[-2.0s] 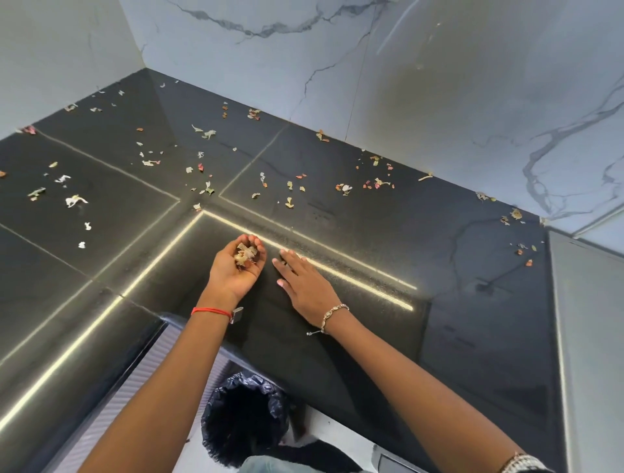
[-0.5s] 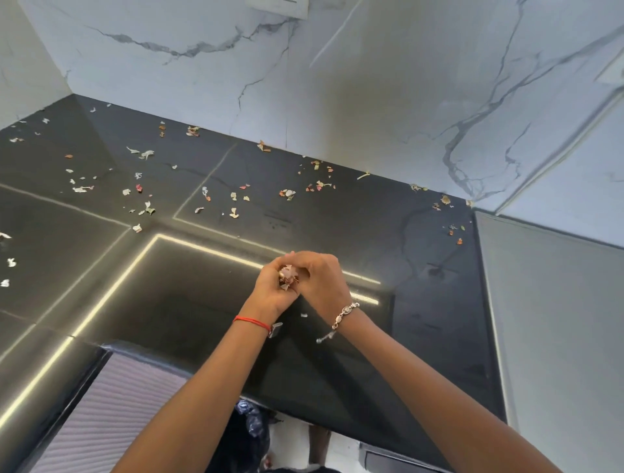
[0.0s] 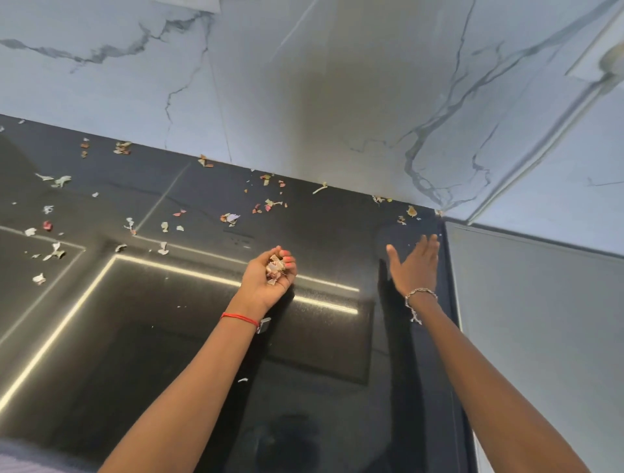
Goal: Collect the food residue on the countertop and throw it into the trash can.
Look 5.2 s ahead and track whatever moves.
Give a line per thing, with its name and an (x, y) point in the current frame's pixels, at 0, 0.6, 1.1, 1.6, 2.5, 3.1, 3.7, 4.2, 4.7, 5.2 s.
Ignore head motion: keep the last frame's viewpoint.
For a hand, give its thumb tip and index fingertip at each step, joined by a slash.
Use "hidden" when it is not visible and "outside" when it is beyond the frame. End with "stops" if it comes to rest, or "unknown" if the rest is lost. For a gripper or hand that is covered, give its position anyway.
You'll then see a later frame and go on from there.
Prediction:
handful of vegetable peel scraps: (276, 268) (271, 232) (263, 230) (257, 231) (258, 238) (272, 259) (285, 259) (296, 258) (272, 254) (235, 265)
left hand: (282, 249)/(279, 251) (284, 211)/(276, 217) (267, 213)/(267, 214) (260, 214)/(260, 215) (261, 220)/(263, 220) (278, 240)/(278, 241) (296, 244)/(311, 236) (299, 243)/(305, 237) (275, 238)/(281, 232) (238, 248)/(241, 240)
right hand: (391, 246)/(427, 235) (380, 208)/(405, 199) (356, 205)/(364, 197) (340, 203)/(340, 191) (339, 217)/(342, 202) (366, 258)/(358, 249) (309, 232)/(290, 226) (361, 231)/(354, 224) (327, 222)/(338, 203) (307, 255)/(325, 227)

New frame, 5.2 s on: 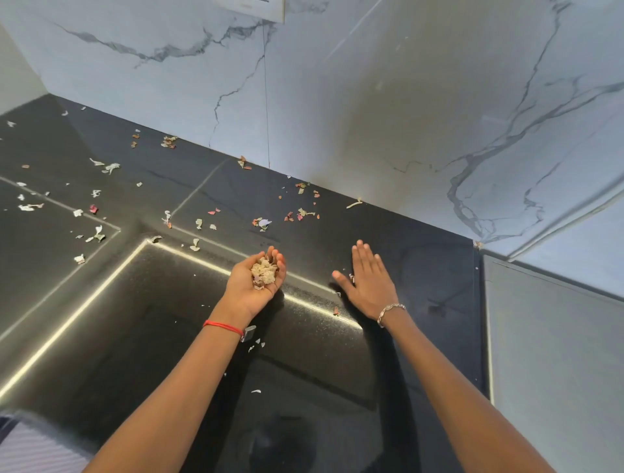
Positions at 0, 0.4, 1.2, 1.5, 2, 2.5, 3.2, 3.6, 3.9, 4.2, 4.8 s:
handful of vegetable peel scraps: (263, 272) (213, 302) (113, 361) (110, 381) (49, 463) outside (95, 447) (109, 445) (118, 440) (101, 445) outside
left hand: (268, 255)/(273, 248) (218, 280)/(221, 275) (119, 332)/(120, 327) (119, 349)/(119, 344) (47, 453)/(95, 405) outside/(90, 433) (110, 410)/(116, 412) (136, 402)/(140, 407) (134, 395)/(144, 401) (119, 411)/(120, 415) outside
right hand: (336, 272)/(356, 244) (258, 339)/(282, 289) (181, 292)/(190, 264) (199, 363)/(181, 349) (167, 429)/(245, 354) (197, 369)/(187, 338) (212, 380)/(204, 380) outside/(92, 456) (105, 436)/(80, 433) (190, 371)/(203, 341) (170, 361)/(192, 320)

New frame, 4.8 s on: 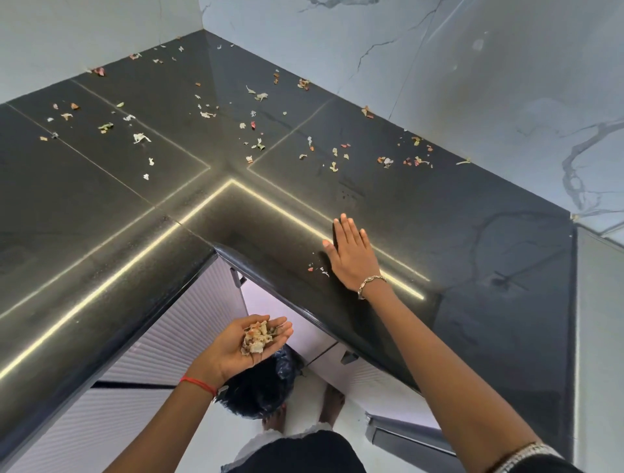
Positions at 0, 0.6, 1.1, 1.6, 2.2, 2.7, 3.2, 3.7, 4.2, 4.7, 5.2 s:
handful of vegetable peel scraps: (258, 336) (281, 322) (278, 328) (253, 372) (255, 373) hidden hidden hidden hidden hidden hidden
left hand: (282, 321)/(291, 324) (288, 307)/(310, 315) (289, 299)/(299, 312) (259, 353)/(258, 358) (246, 369)/(242, 360) (249, 365)/(243, 356) (233, 358)/(238, 363) (210, 262)/(222, 263) (256, 181)/(256, 185) (302, 139)/(306, 124) (313, 120)/(310, 106)
right hand: (327, 240)/(338, 218) (308, 266)/(307, 242) (269, 328)/(266, 293) (296, 358)/(286, 351) (263, 363)/(262, 360) (262, 370)/(260, 364) (259, 359)/(254, 369) (259, 264)/(245, 264) (324, 183)/(328, 175) (412, 160)/(424, 157) (437, 151)/(459, 156)

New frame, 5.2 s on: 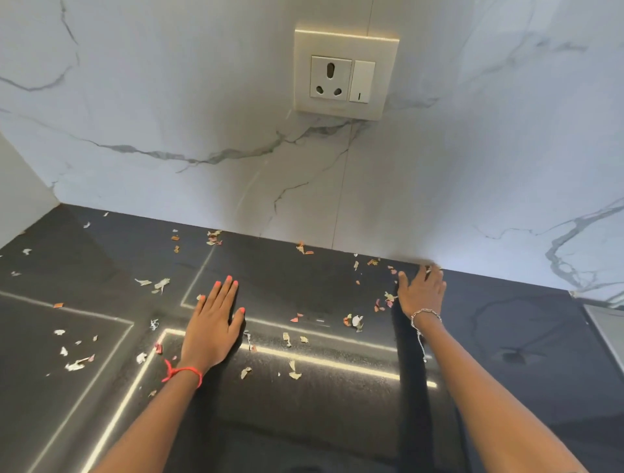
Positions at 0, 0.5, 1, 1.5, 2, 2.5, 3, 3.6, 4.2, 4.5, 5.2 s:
pile of onion and garlic peel scraps: (382, 300) (371, 303) (359, 312) (354, 314) (357, 316) (347, 326) (345, 336) (322, 308) (312, 331) (313, 330) (263, 364)
right hand: (404, 272)/(427, 265) (377, 271)/(382, 259) (350, 269)/(352, 261) (357, 287)/(354, 269) (346, 268)/(344, 257) (323, 285)/(325, 264) (292, 294)/(293, 269) (315, 248)/(307, 246) (300, 290)/(284, 298) (323, 305)/(336, 281) (241, 363)/(242, 330)

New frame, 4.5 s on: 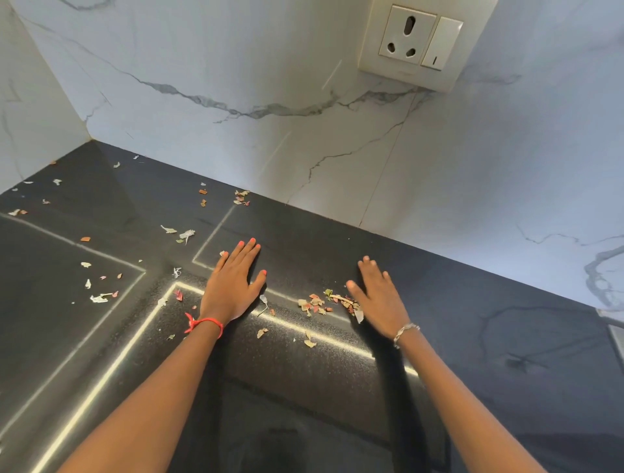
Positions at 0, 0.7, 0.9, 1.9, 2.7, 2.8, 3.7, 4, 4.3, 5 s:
pile of onion and garlic peel scraps: (331, 304) (281, 328) (291, 349) (263, 355) (221, 408) (215, 416) (183, 445) (190, 470) outside outside
left hand: (264, 270)/(257, 241) (264, 271)/(257, 243) (265, 267)/(257, 242) (204, 367)/(220, 356) (224, 378)/(240, 376) (223, 382)/(230, 384) (192, 412)/(184, 425) (216, 420)/(218, 425) (218, 419)/(221, 436) outside/(185, 423)
right hand: (346, 280)/(360, 260) (262, 322)/(263, 291) (260, 313)/(260, 287) (274, 371)/(255, 348) (209, 415)/(198, 393) (219, 399)/(205, 389) (254, 396)/(252, 395) (196, 461)/(191, 449) (206, 464)/(181, 455) (280, 381)/(321, 329)

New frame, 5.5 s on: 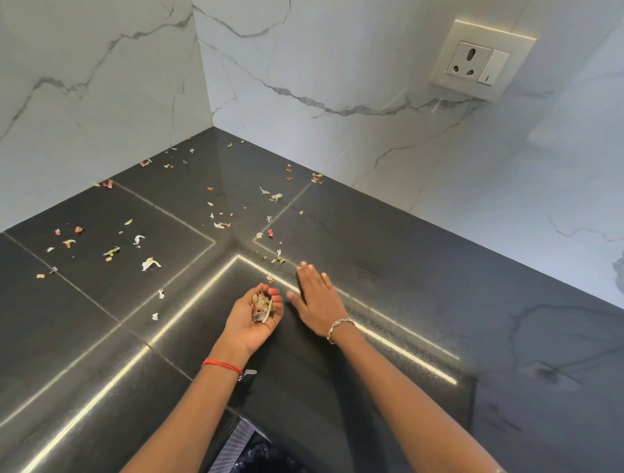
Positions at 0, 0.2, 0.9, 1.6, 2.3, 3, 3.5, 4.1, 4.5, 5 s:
pile of onion and garlic peel scraps: (261, 306) (256, 312) (215, 324) (217, 316) (230, 281) (218, 264) (223, 278) (231, 300) (219, 298) (204, 309)
left hand: (268, 285)/(268, 287) (267, 286)/(262, 293) (231, 294)/(221, 304) (223, 296)/(217, 299) (234, 264)/(236, 261) (223, 247)/(221, 248) (229, 260)/(226, 260) (250, 272)/(239, 274) (226, 280)/(219, 281) (213, 290)/(206, 290)
right hand: (289, 289)/(300, 263) (292, 307)/(285, 292) (260, 311)/(260, 289) (284, 300)/(278, 302) (251, 252)/(233, 254) (255, 257)/(248, 244) (293, 309)/(275, 301) (240, 292)/(220, 280) (263, 271)/(277, 250) (249, 306)/(238, 307)

